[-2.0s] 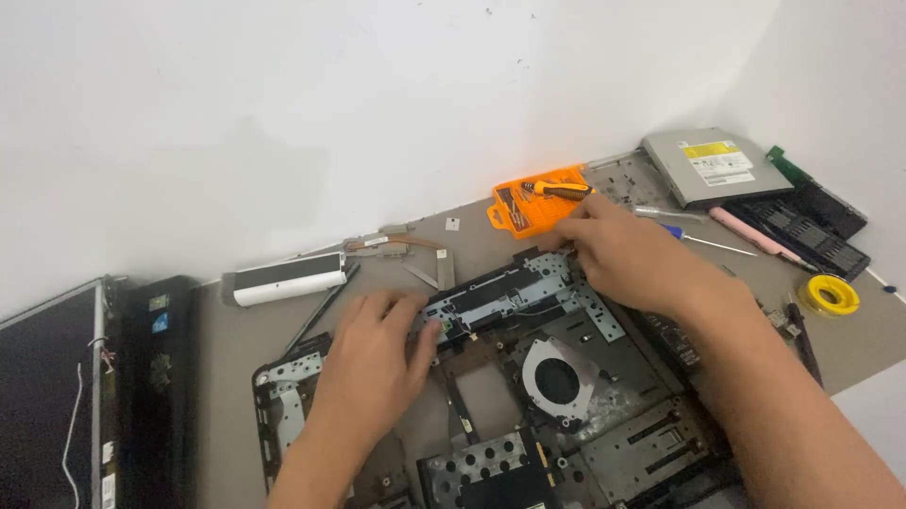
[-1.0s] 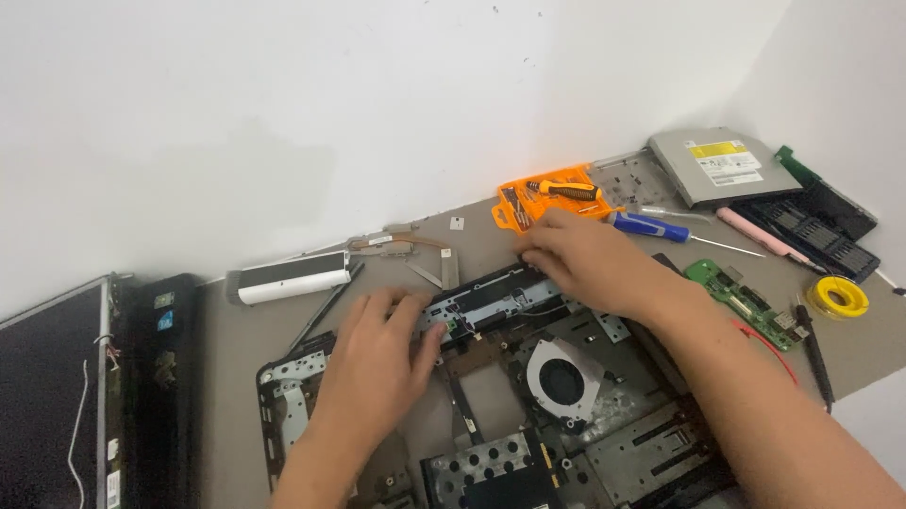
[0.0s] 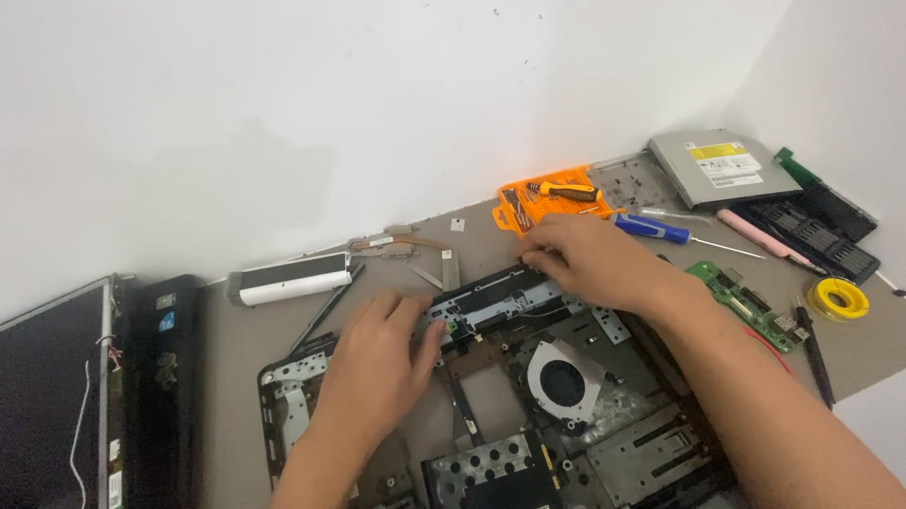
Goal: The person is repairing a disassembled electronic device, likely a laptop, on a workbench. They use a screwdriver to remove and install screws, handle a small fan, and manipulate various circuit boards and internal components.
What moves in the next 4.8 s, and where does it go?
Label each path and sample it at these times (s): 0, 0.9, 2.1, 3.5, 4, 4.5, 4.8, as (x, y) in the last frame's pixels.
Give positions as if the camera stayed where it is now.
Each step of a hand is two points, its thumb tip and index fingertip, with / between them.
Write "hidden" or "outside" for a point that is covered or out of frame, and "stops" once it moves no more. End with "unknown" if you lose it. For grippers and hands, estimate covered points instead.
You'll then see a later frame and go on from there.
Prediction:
perforated metal caddy with black strip: (493, 476) (493, 476) (493, 476) (493, 476) (493, 476) (522, 502) (490, 508)
left hand: (438, 325)/(430, 306) (320, 341)/(329, 336) (411, 343)/(418, 307) (405, 343)/(403, 310) outside/(494, 441) outside/(495, 468) outside/(479, 463)
right hand: (527, 258)/(517, 261) (516, 274)/(504, 270) (523, 283)/(508, 281) (542, 274)/(513, 256) (563, 343)/(564, 329) (555, 421)/(554, 379) (560, 442)/(570, 374)

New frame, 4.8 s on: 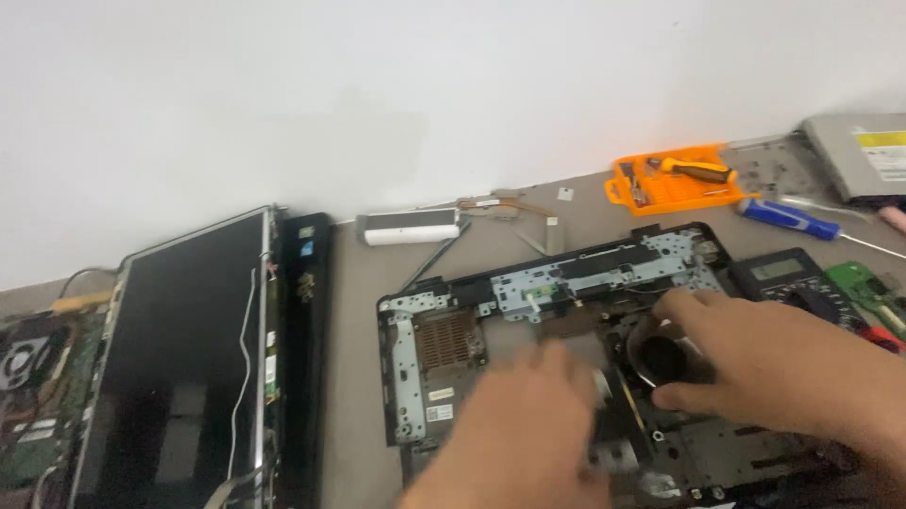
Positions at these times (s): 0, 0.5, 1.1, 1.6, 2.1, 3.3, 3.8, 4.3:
perforated metal caddy with black strip: (606, 424) (431, 248) (449, 234) (451, 229) (434, 233) (412, 246) stops
small green port circuit board: (871, 297) (871, 297) (871, 297) outside outside (405, 394) (402, 392) (403, 385)
small silver cooling fan: (662, 358) (673, 351) (702, 359) stops
left hand: (591, 478)/(575, 405) (444, 270)/(397, 221) (451, 264)/(415, 231) (457, 247)/(405, 222) (438, 240)/(397, 224) (363, 231)/(346, 219) stops
right hand: (659, 403)/(679, 343) (658, 388)/(683, 341) (695, 397)/(708, 335) outside outside (387, 346)/(391, 351) (401, 345)/(397, 348) (414, 383)/(414, 362)

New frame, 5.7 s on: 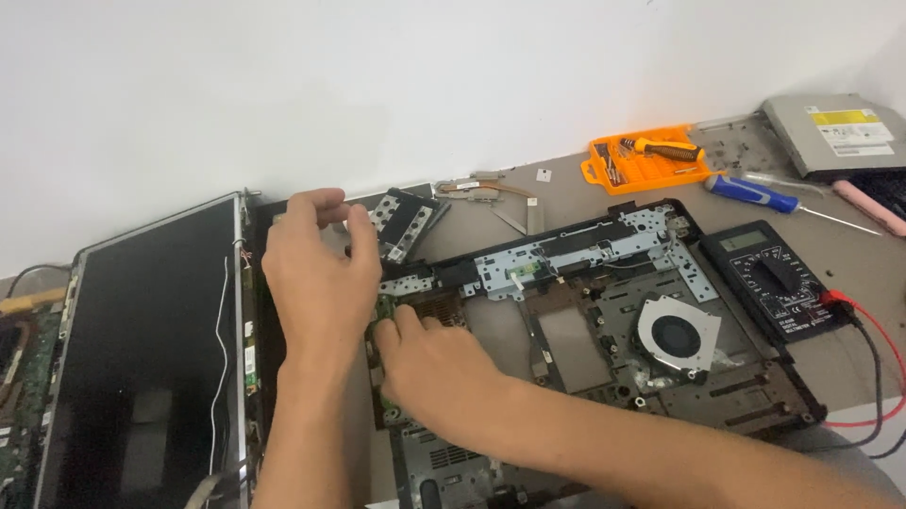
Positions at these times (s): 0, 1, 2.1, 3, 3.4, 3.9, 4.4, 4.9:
small green port circuit board: (382, 361) (381, 360) (394, 369) (395, 362) (400, 360) (405, 367) (416, 378) (416, 378)
left hand: (353, 213)/(344, 201) (357, 215)/(349, 206) (366, 218)/(353, 208) (371, 218)/(356, 208) (382, 218)/(369, 212) (398, 230)/(383, 227) (400, 227)/(383, 229) (406, 236)/(390, 232)
right hand: (402, 369)/(402, 350) (409, 365)/(411, 366) (403, 358)/(398, 351) (417, 385)/(401, 329) (425, 388)/(417, 350) (425, 388)/(435, 366) (657, 244)/(627, 205) (834, 212)/(822, 208)

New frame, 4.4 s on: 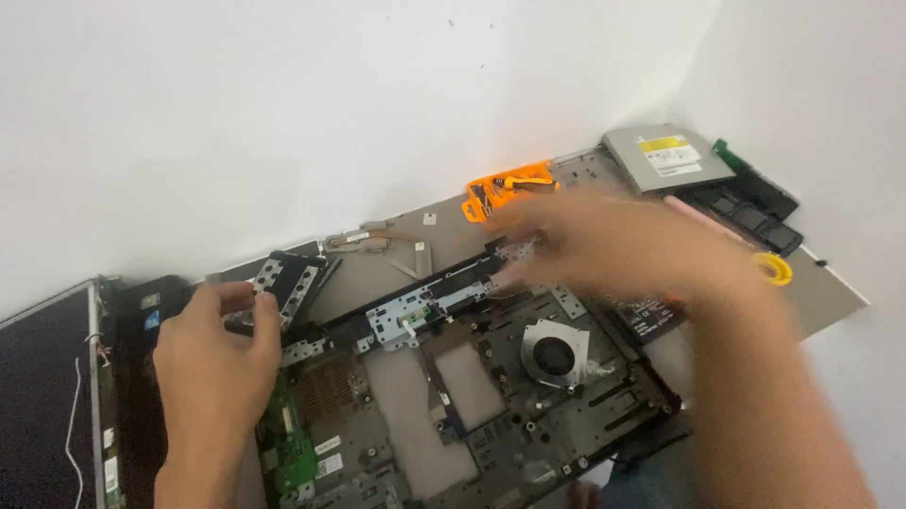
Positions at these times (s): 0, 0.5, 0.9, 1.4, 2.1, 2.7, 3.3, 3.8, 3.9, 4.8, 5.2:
grey metal tweezers: (327, 276) (327, 276) (327, 276) (327, 276) (327, 276) (327, 276) (327, 276) (327, 276) (327, 276) (310, 296) (335, 292)
left hand: (266, 298)/(253, 301) (276, 305)/(262, 302) (289, 310)/(273, 301) (287, 312)/(267, 301) (284, 310)/(267, 296) (295, 312)/(280, 301) (300, 302)/(282, 289) (313, 325)/(308, 300) (336, 333)/(335, 316) (260, 317)/(239, 310) (263, 321)/(254, 311)
right hand: (501, 282)/(480, 247) (654, 228)/(648, 224) (647, 236)/(638, 233) (746, 291)/(769, 319) (806, 283)/(800, 284) (747, 205)/(726, 207) (727, 187)/(721, 139) (536, 249)/(531, 235) (494, 261)/(483, 233) (312, 274)/(318, 260) (340, 282)/(339, 277)

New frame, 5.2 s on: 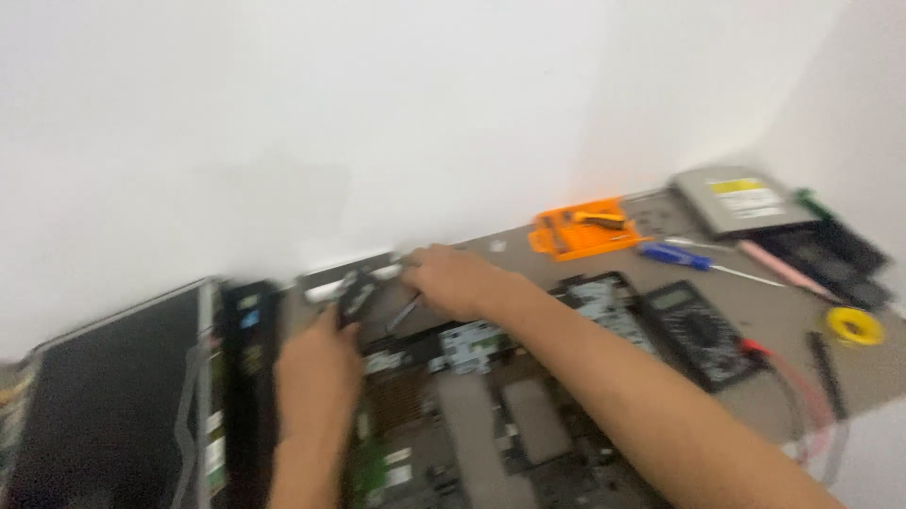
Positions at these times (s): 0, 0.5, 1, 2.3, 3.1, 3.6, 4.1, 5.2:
perforated metal caddy with black strip: (355, 296) (346, 306) (341, 310) (381, 316) (355, 319) stops
grey metal tweezers: (408, 308) (690, 178) (730, 194) (657, 196) (508, 274) (512, 281) (525, 298) (544, 276)
left hand: (352, 332)/(343, 321) (359, 339)/(336, 318) (364, 337)/(331, 323) (398, 314)/(379, 286) (421, 323)/(433, 318) (425, 322)/(440, 323) (436, 325)/(448, 323) (383, 320)/(387, 315)
right hand: (419, 301)/(417, 296) (745, 179)/(710, 178) (755, 174)/(751, 191) (684, 176)/(680, 191) (524, 250)/(513, 268) (528, 258)/(519, 276) (541, 278)/(537, 291) (557, 273)/(557, 275)

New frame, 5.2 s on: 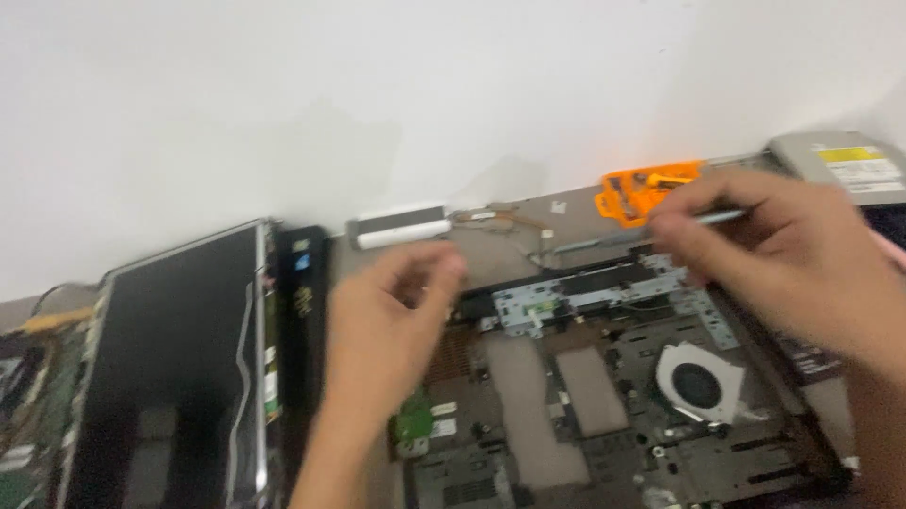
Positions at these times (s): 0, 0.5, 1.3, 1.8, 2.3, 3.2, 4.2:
grey metal tweezers: (634, 233) (493, 272) (409, 300) (400, 307) (402, 308) (388, 315) (382, 324)
left hand: (457, 264)/(458, 260) (414, 412)/(396, 364) (427, 405)/(400, 366) stops
right hand: (661, 228)/(657, 230) (501, 270)/(497, 264) (411, 291)/(423, 294) (398, 301)/(416, 301) (400, 303)/(415, 298) (379, 299)/(410, 302) (357, 301)/(389, 295)

